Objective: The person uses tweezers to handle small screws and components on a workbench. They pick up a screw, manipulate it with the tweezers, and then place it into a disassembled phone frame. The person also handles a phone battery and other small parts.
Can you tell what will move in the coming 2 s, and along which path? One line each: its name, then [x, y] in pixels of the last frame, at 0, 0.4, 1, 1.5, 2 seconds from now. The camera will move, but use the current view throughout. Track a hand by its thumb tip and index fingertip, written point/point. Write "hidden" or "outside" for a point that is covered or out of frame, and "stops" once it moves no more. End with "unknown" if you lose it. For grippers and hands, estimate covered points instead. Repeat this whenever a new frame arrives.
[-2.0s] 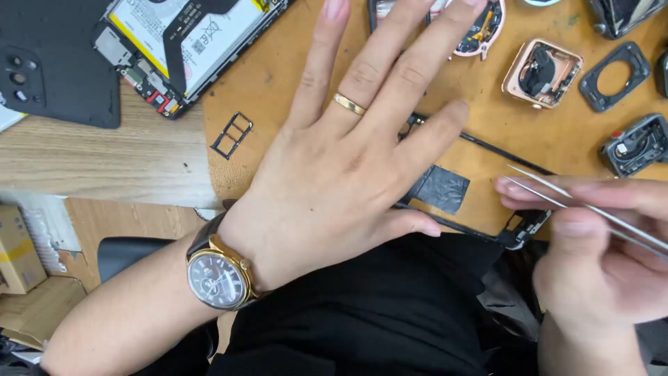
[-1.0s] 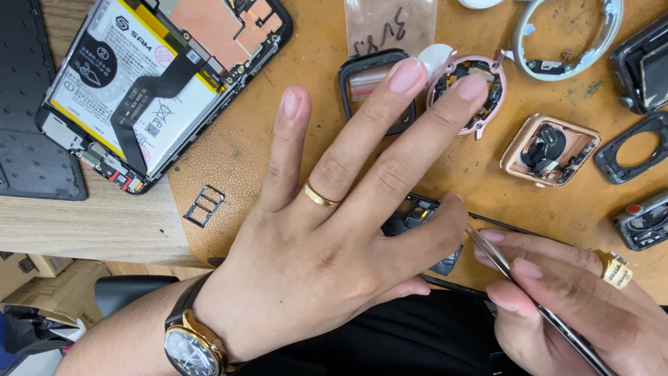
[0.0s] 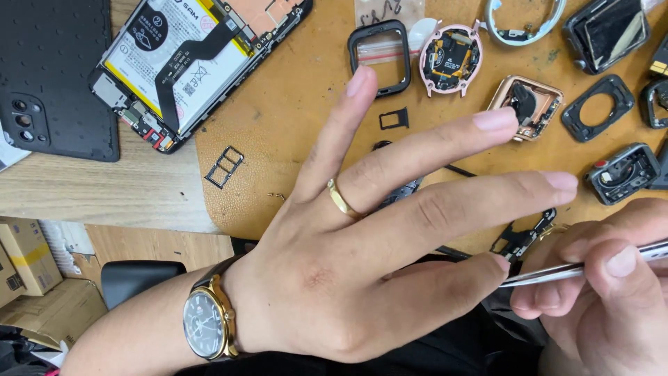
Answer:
metal tweezers: [584, 267] [615, 314] [594, 373] outside outside
tiny blue-silver phone side button: hidden [509, 335] [509, 353] stops
left hand: [476, 233]/[461, 265] [500, 317]/[492, 345] [512, 366]/[490, 364] outside/[506, 362] [488, 356]/[500, 369]
right hand: [614, 250]/[579, 250] outside/[642, 327] [516, 341]/[526, 325] [534, 338]/[533, 329] [524, 322]/[521, 324]

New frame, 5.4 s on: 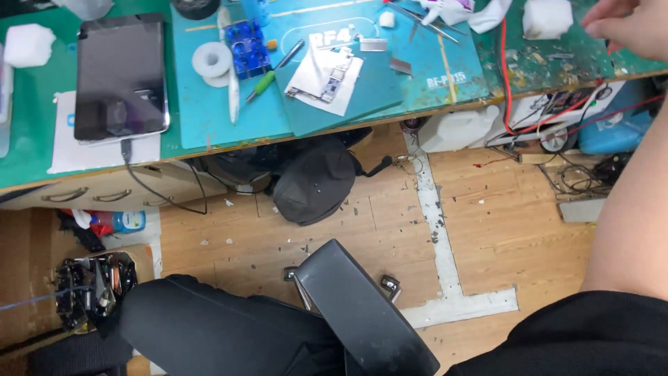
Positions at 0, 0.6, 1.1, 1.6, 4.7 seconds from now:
right hand: [583, 22]/[583, 22] [575, 49]/[582, 43] [122, 81]/[117, 75] outside outside/[598, 3]

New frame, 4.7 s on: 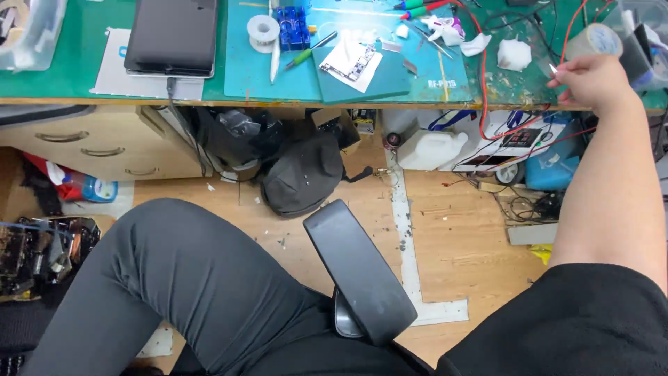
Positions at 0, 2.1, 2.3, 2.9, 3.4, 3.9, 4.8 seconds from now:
right hand: [556, 72]/[555, 78] [474, 34]/[472, 34] [457, 46]/[458, 50] [437, 94]/[436, 93] outside [121, 272]/[121, 265] outside

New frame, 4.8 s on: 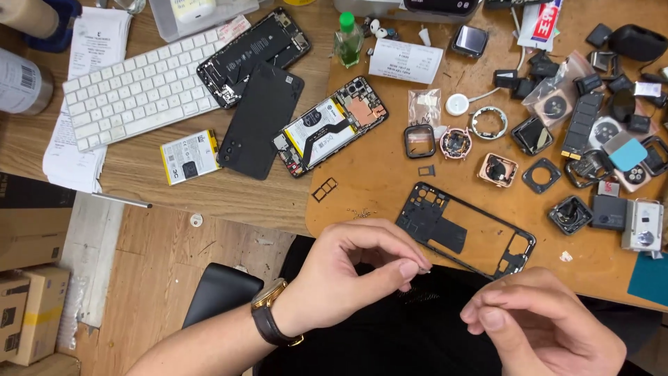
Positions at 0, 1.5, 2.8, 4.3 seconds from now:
tiny blue-silver phone side button: [427, 272] [473, 270] [472, 272] [461, 269]
small razor blade piece: hidden hidden [484, 278] [518, 296]
left hand: [419, 265]/[424, 271] [448, 265]/[451, 270] [460, 266]/[463, 268] [452, 271]/[458, 268]
right hand: [481, 299]/[481, 293] [488, 267]/[503, 263] [486, 266]/[486, 270] [508, 297]/[518, 295]

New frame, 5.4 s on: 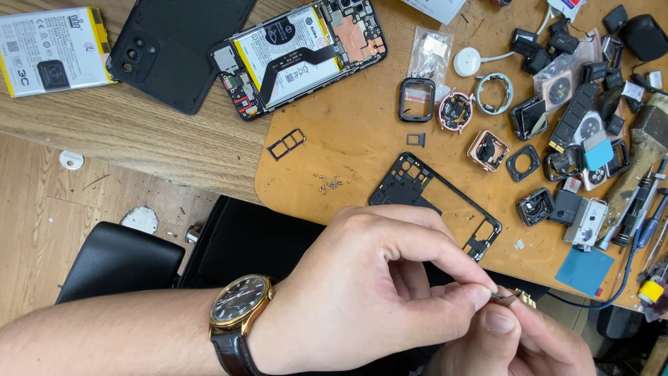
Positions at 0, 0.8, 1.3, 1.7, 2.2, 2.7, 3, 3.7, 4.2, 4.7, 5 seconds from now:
tiny blue-silver phone side button: [495, 295] [492, 291] [501, 300] [494, 297] [497, 305] [500, 307] [502, 309] [501, 312] [503, 320] [508, 327] [503, 329]
small razor blade piece: [505, 300] [500, 294] [524, 317] [497, 300] [499, 295] [504, 307] [503, 306] [497, 310] [496, 316] [502, 323] [497, 323]
left hand: [483, 292]/[487, 293] [480, 291]/[485, 291] [486, 295]/[494, 296] [482, 294]/[485, 296] [482, 298]/[484, 298] [488, 305]/[494, 301] [489, 313]/[499, 299] [486, 316]/[496, 304] [492, 323]/[497, 314] [494, 333]/[502, 319] [487, 331]/[498, 320]
right hand: [504, 305]/[513, 303] [496, 302]/[493, 295] [511, 314]/[482, 300] [491, 302]/[467, 290] [494, 301]/[469, 295] [504, 304]/[460, 319] [503, 310]/[470, 309] [486, 313]/[461, 301] [493, 323]/[472, 313] [491, 325]/[456, 333] [491, 329]/[466, 319]

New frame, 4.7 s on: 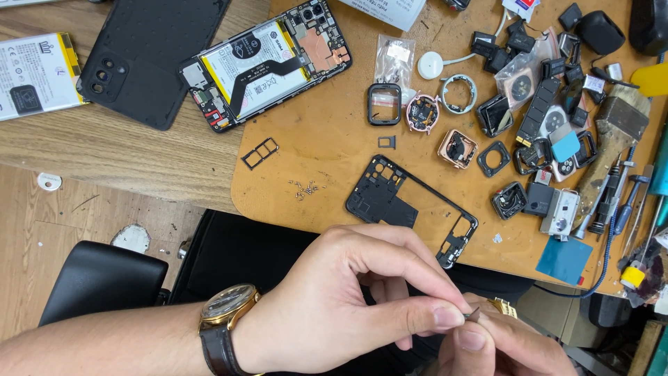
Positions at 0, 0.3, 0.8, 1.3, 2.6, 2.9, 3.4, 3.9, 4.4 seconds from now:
tiny blue-silver phone side button: [467, 315] [463, 317] [467, 317] [465, 320] [464, 314] [417, 328] [407, 324] [409, 325] [398, 319]
small razor blade piece: [474, 314] [469, 315] [475, 315] [479, 315] [479, 322] [477, 329] [438, 321] [434, 316] [421, 314]
left hand: [453, 322]/[462, 308] [448, 320]/[459, 310] [451, 323]/[460, 310] [448, 328]/[467, 311] [449, 317]/[452, 309] [410, 322]/[410, 320] [402, 319]/[402, 321] [397, 315]/[395, 301] [391, 315]/[395, 310]
right hand: [463, 317]/[432, 327] [464, 321]/[441, 313] [463, 317]/[435, 324] [476, 359]/[443, 311] [479, 331]/[467, 309] [483, 326]/[476, 322] [430, 329]/[421, 325] [408, 321]/[420, 321] [390, 319]/[409, 318]

